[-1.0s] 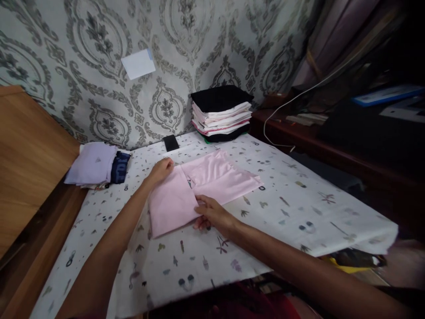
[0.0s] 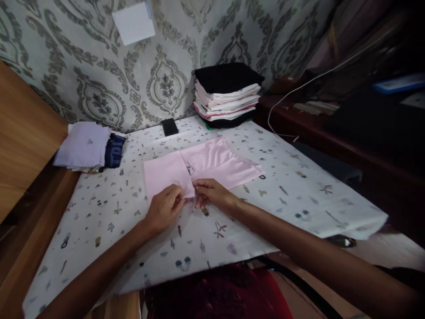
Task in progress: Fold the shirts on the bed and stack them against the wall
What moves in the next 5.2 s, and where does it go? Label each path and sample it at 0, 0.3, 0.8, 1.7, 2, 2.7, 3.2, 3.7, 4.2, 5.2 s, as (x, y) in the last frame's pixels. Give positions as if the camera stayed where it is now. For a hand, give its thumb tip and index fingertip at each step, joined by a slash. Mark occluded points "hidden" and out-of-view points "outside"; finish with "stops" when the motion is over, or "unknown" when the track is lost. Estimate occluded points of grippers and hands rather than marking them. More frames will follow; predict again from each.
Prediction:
left hand: (180, 197)/(181, 202) (187, 201)/(187, 206) (190, 194)/(195, 196) (177, 206)/(190, 202) (166, 188)/(174, 185) (171, 183)/(166, 167) (149, 166)/(147, 157) (149, 177)/(150, 178) (153, 179)/(153, 176) (177, 157)/(181, 162)
right hand: (193, 190)/(187, 190) (190, 184)/(196, 191) (189, 180)/(197, 190) (194, 178)/(185, 173) (183, 190)/(174, 185) (168, 170)/(167, 162) (168, 171)/(168, 163) (160, 180)/(159, 171) (168, 167)/(164, 161) (197, 184)/(197, 186)

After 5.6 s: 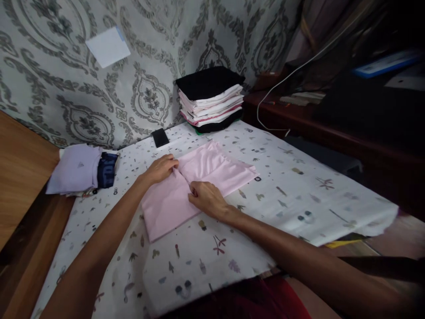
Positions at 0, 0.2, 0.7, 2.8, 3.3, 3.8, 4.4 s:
pink shirt: (193, 182) (191, 181) (192, 181) (213, 178) (224, 170) (218, 168) (215, 176)
left hand: (170, 168)/(176, 171) (170, 169)/(178, 161) (169, 181)/(172, 171) (209, 140)/(202, 138) (227, 154)/(225, 150) (234, 162)/(233, 150) (212, 163)/(215, 154)
right hand: (193, 195)/(192, 197) (194, 194)/(192, 193) (167, 186)/(165, 173) (212, 135)/(194, 145) unknown

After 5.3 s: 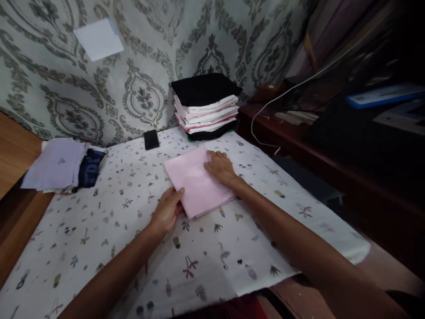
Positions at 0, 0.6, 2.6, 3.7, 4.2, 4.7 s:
pink shirt: (199, 183) (182, 198) (209, 82) (199, 87) stops
lavender Adidas T-shirt: (57, 165) (57, 165) (57, 165) (133, 190) (190, 179) (166, 216)
left hand: (186, 188)/(186, 187) (160, 204)/(160, 204) (122, 150)/(124, 142) (95, 234)/(101, 209) (80, 209)/(86, 205) (44, 195)/(55, 193)
right hand: (207, 163)/(209, 154) (189, 169)/(187, 164) (196, 96)/(195, 90) (112, 201)/(102, 193) unknown

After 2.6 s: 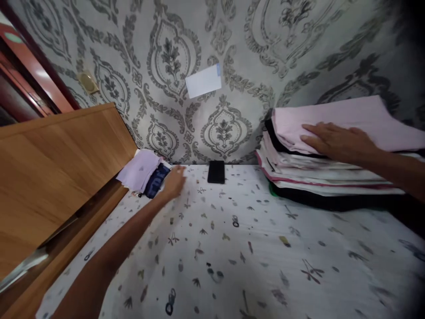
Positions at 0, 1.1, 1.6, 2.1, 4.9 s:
pink shirt: (342, 122) (324, 129) stops
lavender Adidas T-shirt: (138, 170) (176, 233) (261, 273) (206, 299) (197, 273)
left hand: (184, 178)/(188, 171) (132, 292)/(147, 263) (133, 237)/(138, 232) (118, 207)/(125, 204) (109, 289)/(101, 286)
right hand: (302, 138)/(301, 129) (159, 250)/(154, 235) unknown

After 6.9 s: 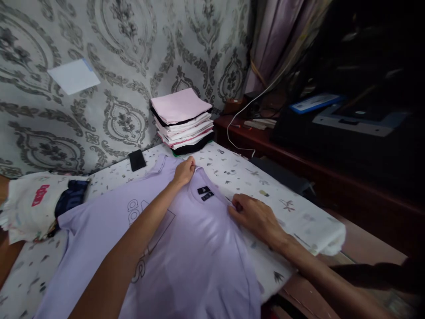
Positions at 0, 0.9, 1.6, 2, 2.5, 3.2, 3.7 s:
lavender Adidas T-shirt: (159, 246) (163, 235) (163, 232) (167, 229) (162, 231) (163, 228) (162, 227)
left hand: (192, 167)/(196, 165) (80, 213)/(84, 207) (53, 219)/(57, 213) (63, 215)/(57, 211) (65, 210)/(65, 202) (104, 238)/(101, 222) (45, 274)/(40, 276)
right hand: (234, 207)/(236, 211) (175, 189)/(174, 179) (175, 189)/(175, 179) unknown

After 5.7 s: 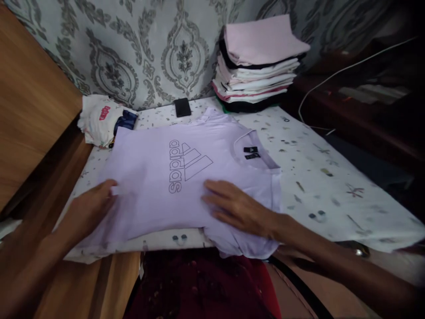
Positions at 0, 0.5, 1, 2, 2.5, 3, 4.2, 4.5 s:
lavender Adidas T-shirt: (186, 177) (186, 171) (187, 177) (192, 168) (196, 179) (190, 181) (182, 184) (186, 182)
left hand: (126, 196)/(129, 189) (182, 218)/(195, 201) (149, 154)/(153, 148) (209, 94)/(210, 97) (220, 151)/(223, 156) (149, 135)/(159, 131) (107, 158)/(111, 159) (143, 157)/(152, 152)
right hand: (214, 208)/(203, 199) (230, 244)/(213, 228) (231, 128)/(227, 128) (244, 121)/(239, 126) (247, 122)/(241, 128) (237, 121)/(237, 126) (225, 157)/(220, 159) (247, 129)/(243, 131)

